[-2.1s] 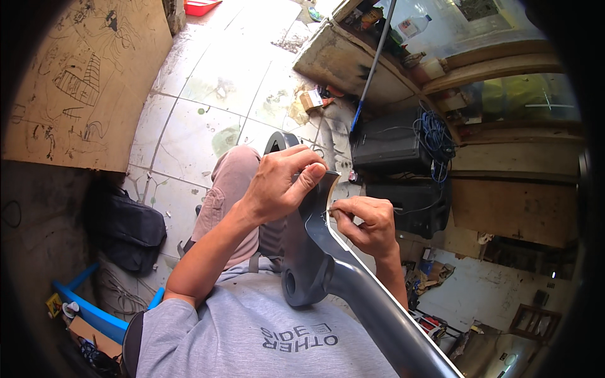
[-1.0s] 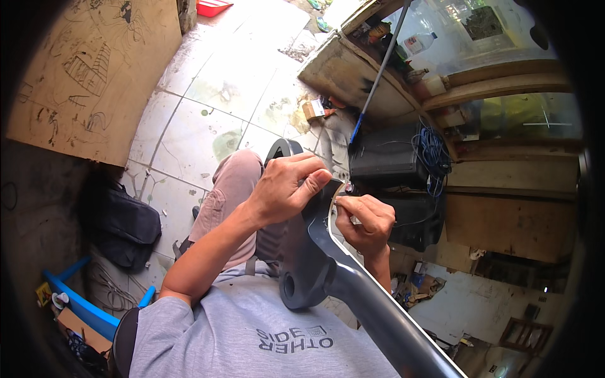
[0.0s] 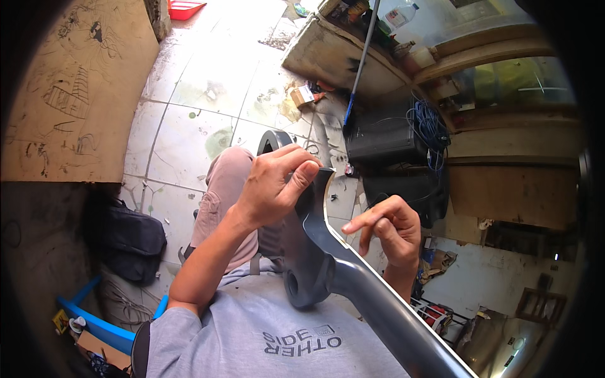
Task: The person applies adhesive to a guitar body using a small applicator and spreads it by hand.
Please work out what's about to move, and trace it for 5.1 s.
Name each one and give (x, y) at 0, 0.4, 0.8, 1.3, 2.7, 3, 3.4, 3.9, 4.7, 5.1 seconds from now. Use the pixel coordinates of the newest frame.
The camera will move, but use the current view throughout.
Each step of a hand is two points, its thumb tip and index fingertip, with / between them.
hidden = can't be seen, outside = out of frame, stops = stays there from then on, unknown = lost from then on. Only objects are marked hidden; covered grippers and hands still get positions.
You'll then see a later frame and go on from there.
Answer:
black guitar with white edge binding: (308, 244) (308, 251) (325, 261) (291, 245) (235, 223) (224, 220) (220, 210) (220, 210) (223, 213) (230, 213)
small thin applicator: hidden hidden hidden hidden hidden hidden hidden hidden (249, 163) (247, 193)
left hand: (320, 166)/(316, 169) (332, 202)/(319, 181) (344, 215)/(320, 202) (302, 212)/(260, 193) (209, 215)/(207, 191) (185, 203)/(192, 184) (164, 204)/(185, 179) (171, 199)/(189, 176) (217, 204)/(192, 171) (222, 208)/(201, 170)
right hand: (379, 221)/(369, 220) (392, 283)/(382, 277) (389, 319)/(385, 311) (377, 244)/(369, 239) (249, 231)/(255, 185) (212, 176)/(227, 146) (234, 183)/(233, 170) (226, 172)/(227, 158) (256, 172)/(242, 159) (255, 195)/(252, 190)

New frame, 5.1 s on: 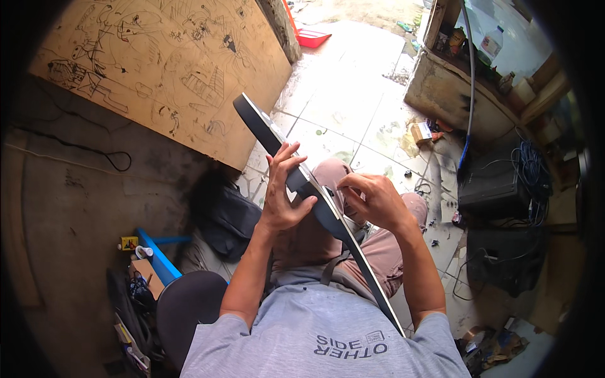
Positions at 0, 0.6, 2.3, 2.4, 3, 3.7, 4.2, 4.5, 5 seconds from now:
small thin applicator: (338, 189) (345, 210) (344, 214) (344, 214) (343, 212) (339, 205) (337, 201) (344, 212) (340, 205)
left hand: (314, 198)/(303, 158) (315, 185)/(311, 170) (309, 163)/(317, 156) (309, 162)/(317, 156) (306, 160)/(317, 153) stops
right hand: (345, 193)/(344, 188) (351, 212)/(350, 208) (353, 219)/(351, 214) (353, 218)/(352, 215) (351, 218)/(350, 213) (346, 211)/(353, 209) (344, 207)/(348, 205) (352, 216)/(353, 213) (349, 209)/(352, 208)

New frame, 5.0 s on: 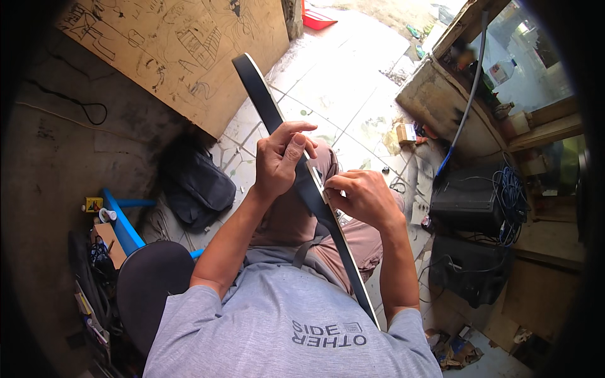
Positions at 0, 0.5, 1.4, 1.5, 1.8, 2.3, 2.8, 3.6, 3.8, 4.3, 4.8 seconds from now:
small thin applicator: (324, 189) (325, 190) (323, 186) (321, 183) (324, 188) (323, 186) (323, 185) (323, 181) (323, 181) (335, 165) (335, 183)
right hand: (332, 195)/(336, 193) (334, 196)/(335, 194) (329, 192)/(333, 191) (328, 189)/(332, 188) (329, 192)/(333, 190) (329, 189)/(333, 187) (329, 189)/(335, 188) (330, 188)/(334, 186) (329, 186)/(334, 185) (339, 172)/(338, 169) (346, 183)/(343, 182)

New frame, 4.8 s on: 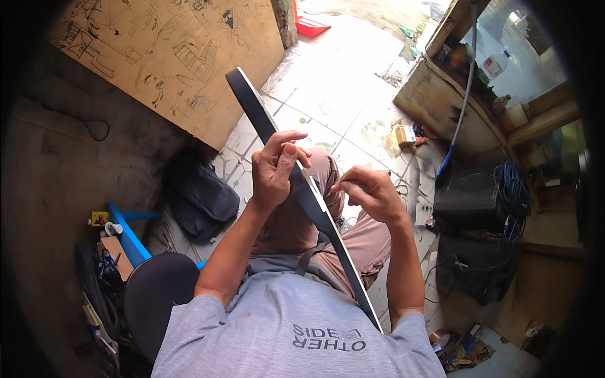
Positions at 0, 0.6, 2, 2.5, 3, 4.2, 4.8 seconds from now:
black guitar with white edge binding: (306, 193) (309, 196) (316, 203) stops
small thin applicator: (334, 190) (344, 199) (345, 231) (344, 229) (341, 224) (333, 203) (334, 209)
left hand: (294, 146)/(304, 135) (301, 173)/(308, 160) (310, 163)/(313, 157) (314, 159)/(312, 158) stops
right hand: (344, 189)/(341, 189) (346, 202)/(345, 200) (351, 238)/(354, 234) (351, 235)/(355, 233) (349, 230)/(350, 226) (339, 208)/(344, 207) (341, 214)/(341, 209)

